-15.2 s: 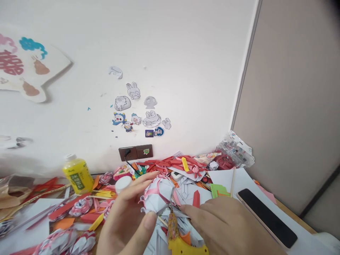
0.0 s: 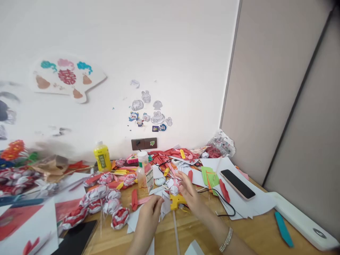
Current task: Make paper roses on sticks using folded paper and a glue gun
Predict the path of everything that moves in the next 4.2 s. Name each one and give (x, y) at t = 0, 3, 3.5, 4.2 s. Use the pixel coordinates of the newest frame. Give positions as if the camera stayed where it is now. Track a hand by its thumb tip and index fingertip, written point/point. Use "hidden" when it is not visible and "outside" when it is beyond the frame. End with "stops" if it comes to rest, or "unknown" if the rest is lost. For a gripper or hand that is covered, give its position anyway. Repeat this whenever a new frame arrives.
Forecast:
pink and white paper rose on a stick: (173, 186) (173, 204) (176, 201) (180, 200)
left hand: (164, 198)/(164, 207) (169, 212)/(172, 217) (168, 212)/(171, 222) (169, 213)/(172, 214)

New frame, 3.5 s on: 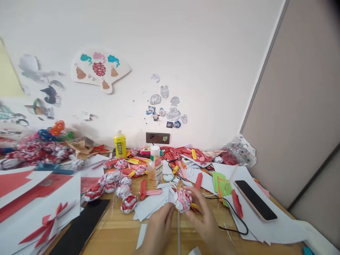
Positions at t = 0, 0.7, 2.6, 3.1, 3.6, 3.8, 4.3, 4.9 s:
left hand: (173, 209)/(175, 219) (174, 210)/(176, 211) unknown
right hand: (186, 211)/(186, 190) (188, 203)/(186, 189) (191, 202)/(186, 190) (191, 202)/(186, 189) (191, 202)/(186, 189) (191, 202)/(187, 189) (190, 204)/(185, 190) (189, 208)/(184, 193)

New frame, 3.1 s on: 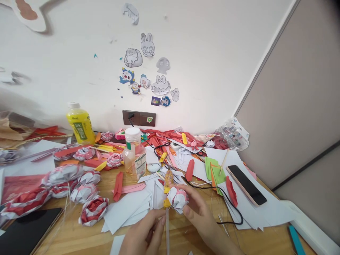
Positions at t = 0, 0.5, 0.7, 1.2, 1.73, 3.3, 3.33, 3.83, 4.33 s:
pink and white paper rose on a stick: (178, 198) (178, 199) (178, 199) (177, 201) (176, 204) (178, 199) (178, 199) (187, 189) (198, 181)
left hand: (164, 220)/(169, 217) (163, 217)/(166, 207) (164, 220)/(167, 206) (163, 218)/(165, 210) (162, 219)/(166, 219) (162, 224)/(163, 236) (161, 224)/(162, 236) (156, 233)/(162, 241) (153, 209)/(156, 224)
right hand: (185, 207)/(177, 188) (184, 207)/(177, 188) (185, 208)/(178, 188) (183, 212)/(176, 191) (182, 216)/(175, 194) (180, 206)/(175, 189) (181, 205)/(176, 188) (190, 194)/(186, 180) (203, 186)/(199, 171)

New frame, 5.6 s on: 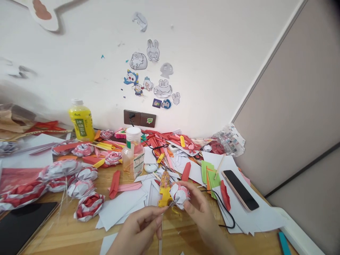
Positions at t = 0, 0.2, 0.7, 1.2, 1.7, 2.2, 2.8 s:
left hand: (162, 216)/(167, 211) (150, 225)/(164, 211) (139, 226)/(161, 204) (156, 222)/(167, 214) (145, 223)/(163, 212) (158, 215)/(165, 217) (162, 216)/(167, 220)
right hand: (184, 200)/(178, 184) (181, 200)/(175, 186) (179, 202)/(175, 187) (180, 202)/(175, 187) (179, 205)/(174, 188) (178, 212)/(176, 186) (180, 209)/(177, 186)

